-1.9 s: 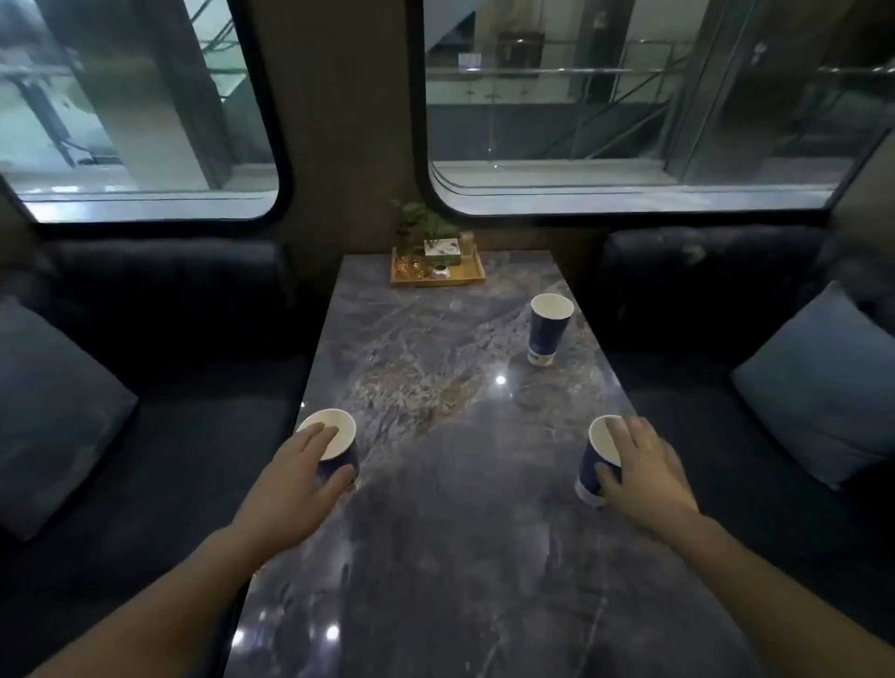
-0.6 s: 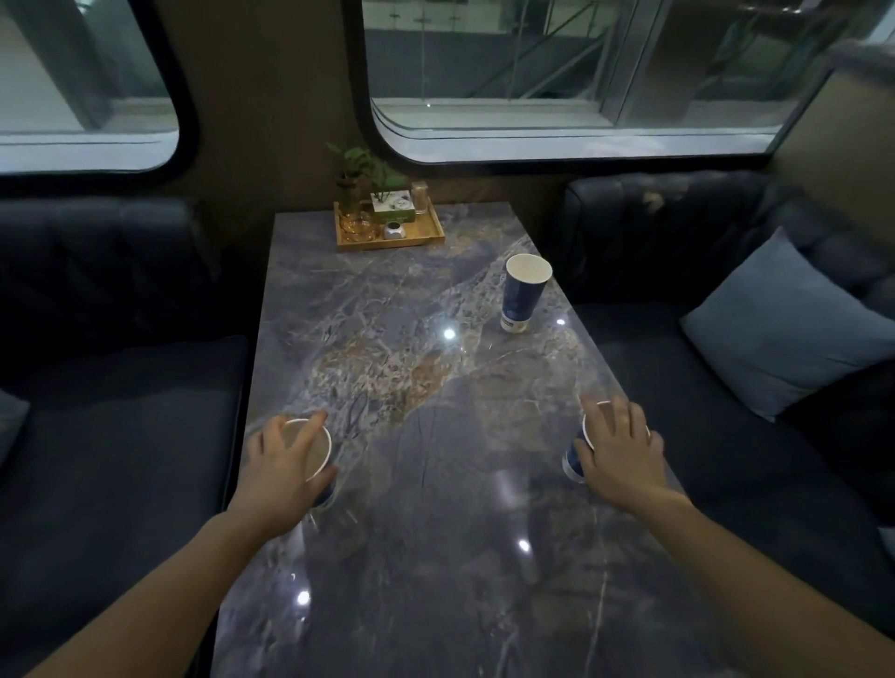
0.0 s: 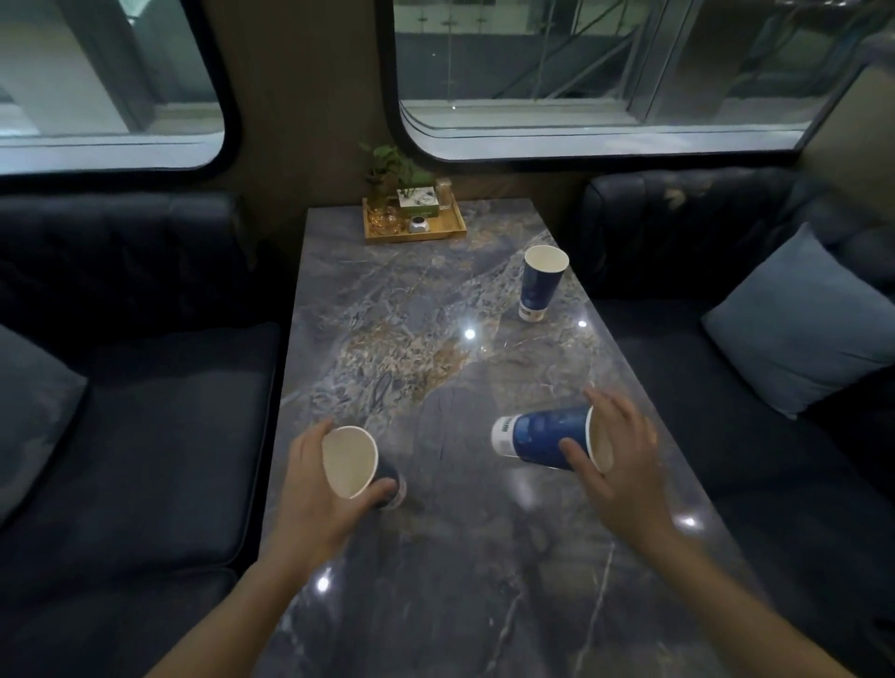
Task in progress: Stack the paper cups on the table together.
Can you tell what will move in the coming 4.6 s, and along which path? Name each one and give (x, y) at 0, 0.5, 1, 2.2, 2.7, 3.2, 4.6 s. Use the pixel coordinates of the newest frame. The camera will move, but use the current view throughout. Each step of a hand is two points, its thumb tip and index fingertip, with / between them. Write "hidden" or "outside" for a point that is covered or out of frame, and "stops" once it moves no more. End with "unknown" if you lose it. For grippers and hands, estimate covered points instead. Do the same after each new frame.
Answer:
blue paper cup: (364, 468) (358, 540) (340, 574) (327, 586) (341, 584) (368, 522) (420, 365)
blue paper cup: (551, 436) (508, 479) (477, 482) (430, 549) (445, 540) (455, 494) (436, 374)
left hand: (393, 485)/(333, 419) (393, 527)/(319, 453) (368, 534)/(331, 491) (452, 591)/(433, 505) (464, 592)/(459, 502) (475, 540)/(468, 475) (459, 395)/(432, 347)
right hand: (567, 436)/(585, 393) (550, 491)/(586, 425) (537, 494)/(564, 411) (445, 550)/(454, 467) (426, 572)/(445, 472) (438, 509)/(457, 445) (539, 327)/(534, 304)

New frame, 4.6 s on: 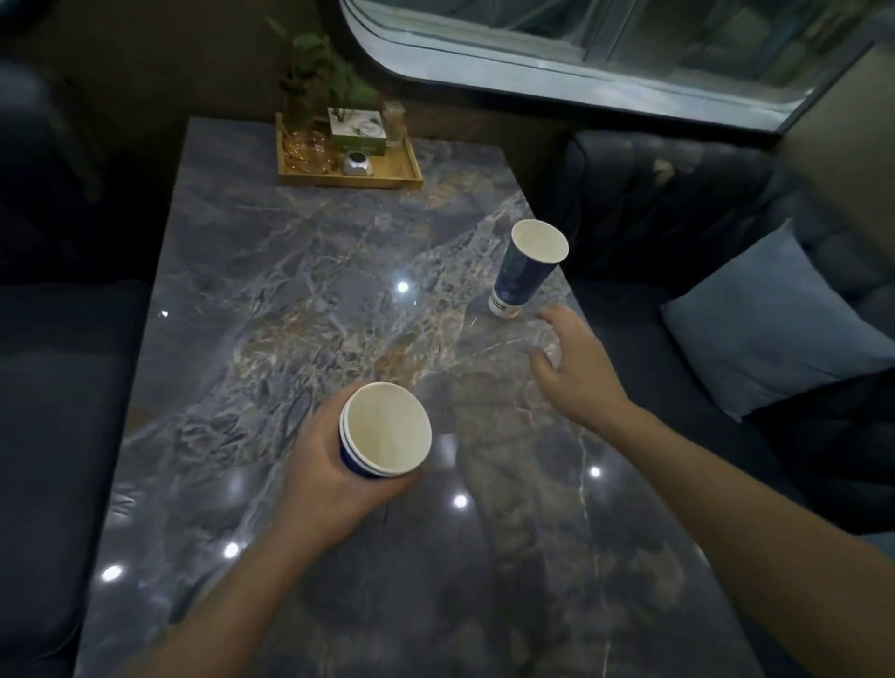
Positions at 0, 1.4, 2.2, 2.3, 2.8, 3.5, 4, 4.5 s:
blue paper cup: (364, 450) (388, 445) outside outside outside outside outside outside
blue paper cup: (385, 429) (413, 428) outside outside outside outside outside outside
blue paper cup: (526, 268) (515, 301) (656, 655) outside outside outside outside outside
left hand: (423, 472)/(380, 386) (439, 478)/(411, 395) outside outside outside outside outside outside
right hand: (537, 351)/(531, 315) (512, 298)/(545, 241) outside/(829, 602) outside outside unknown

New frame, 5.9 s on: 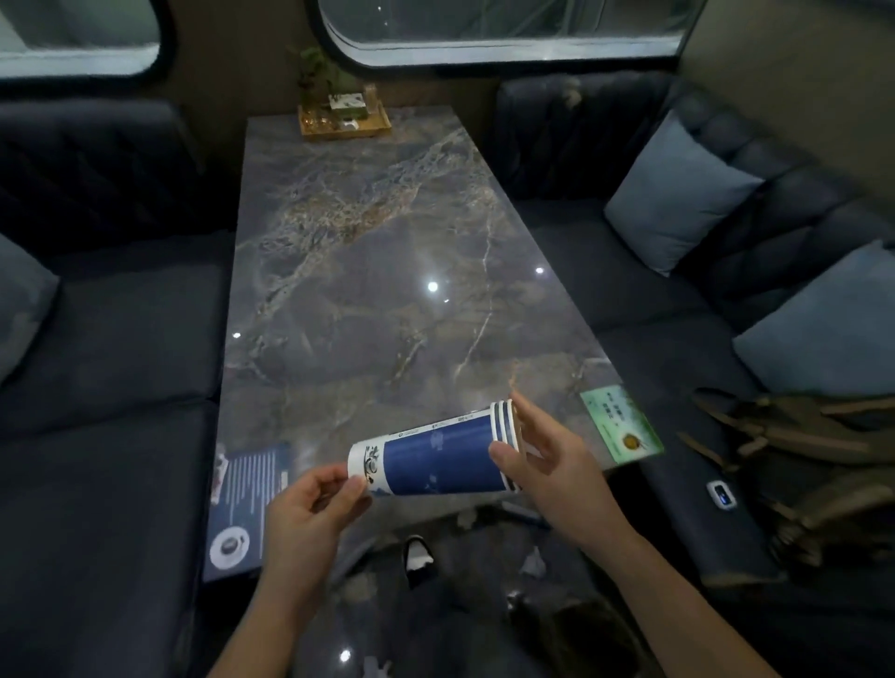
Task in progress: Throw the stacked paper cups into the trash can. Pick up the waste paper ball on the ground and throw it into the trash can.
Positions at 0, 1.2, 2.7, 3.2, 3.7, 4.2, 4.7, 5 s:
blue paper cup: (427, 459) outside (605, 661) (591, 657) (583, 650) stops
blue paper cup: (501, 446) outside outside outside (602, 677) (586, 648) stops
blue paper cup: (510, 445) outside outside outside outside (586, 645) stops
left hand: (358, 487)/(360, 475) outside (580, 615)/(582, 609) (578, 639)/(583, 631) (578, 651)/(581, 646) (550, 618)/(555, 619) (514, 628)/(518, 636) (475, 670)/(481, 672)
right hand: (492, 448)/(508, 392) outside outside outside outside outside (589, 666)/(597, 674) (568, 671)/outside

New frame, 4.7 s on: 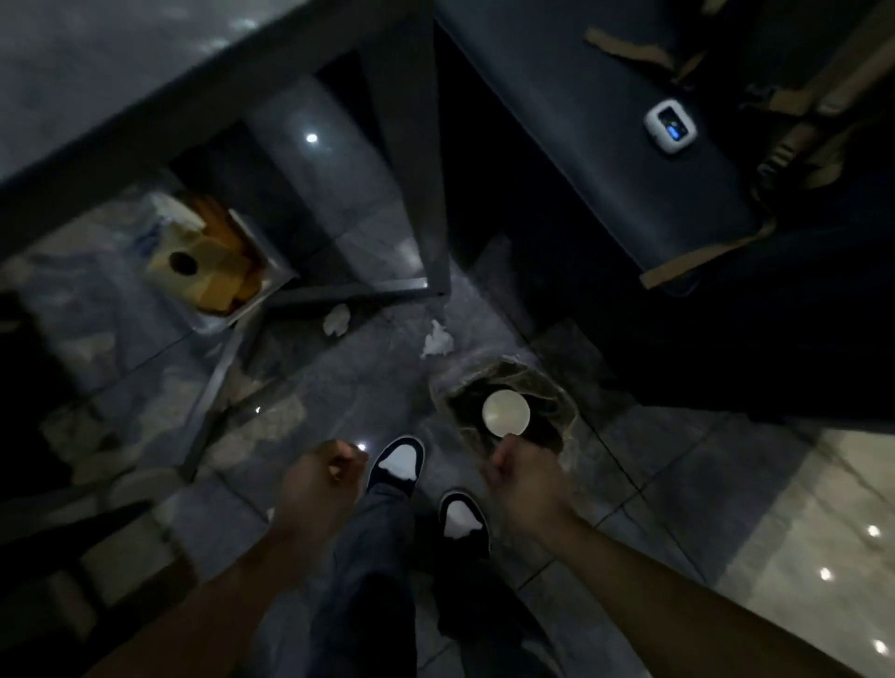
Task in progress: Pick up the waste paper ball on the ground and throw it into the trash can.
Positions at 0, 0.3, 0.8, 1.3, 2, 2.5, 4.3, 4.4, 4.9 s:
crumpled white paper ball: (285, 522) (285, 522) (285, 522) (285, 522) (296, 517) (284, 487) (281, 405) (274, 407) (262, 427)
crumpled white paper ball: (438, 340) (438, 340) (438, 340) (438, 340) (438, 340) (438, 340) (419, 344) (398, 343) (294, 353)
left hand: (360, 462)/(365, 472) (313, 538)/(320, 540) (246, 653)/(244, 649) (278, 528)/(272, 533) (305, 522)/(299, 490) (286, 489)/(297, 480) (285, 402)/(278, 397) (281, 403)/(275, 399) (256, 422)/(266, 417)
right hand: (485, 463)/(496, 470) (454, 483)/(454, 494) (379, 530)/(365, 555) (328, 455)/(335, 454) (377, 397)/(382, 398) (383, 399)/(381, 385) (401, 371)/(415, 353) (387, 371)/(398, 347) (290, 352)/(296, 346)

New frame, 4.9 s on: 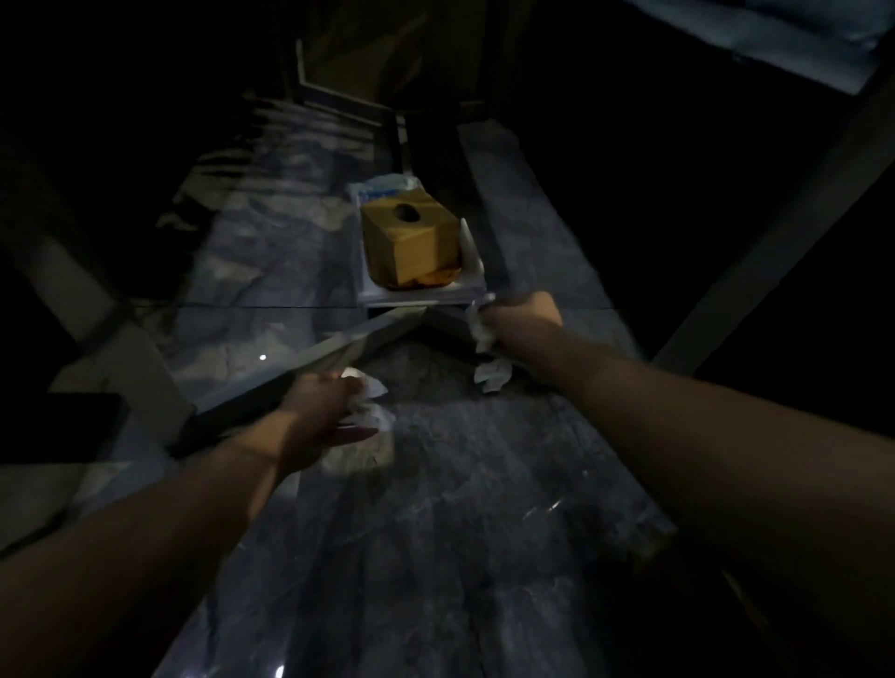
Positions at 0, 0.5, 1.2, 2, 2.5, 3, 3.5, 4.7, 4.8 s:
crumpled white paper ball: (364, 401) (396, 408) (371, 413) (385, 418) (389, 423) (387, 434) (385, 419) (438, 399) (465, 404)
crumpled white paper ball: (482, 323) (375, 366) (376, 393) (381, 400) (382, 405) (380, 415) (380, 399) (438, 376) (464, 379)
crumpled white paper ball: (492, 373) (492, 373) (492, 373) (492, 373) (492, 373) (489, 375) (457, 346) hidden hidden
left hand: (365, 384)/(380, 391) (375, 338)/(412, 361) (368, 356)/(412, 359) (376, 386)/(387, 400) (378, 390)/(390, 407) (371, 395)/(388, 413) (372, 381)/(391, 395) (428, 343)/(445, 355) (456, 344)/(473, 358)
right hand: (482, 316)/(484, 323) (388, 368)/(380, 352) (378, 404)/(374, 410) (516, 377)/(517, 384) (480, 414)/(482, 372) (470, 423)/(479, 376) (482, 403)/(458, 356) (539, 381)/(540, 376) (558, 380)/(569, 388)

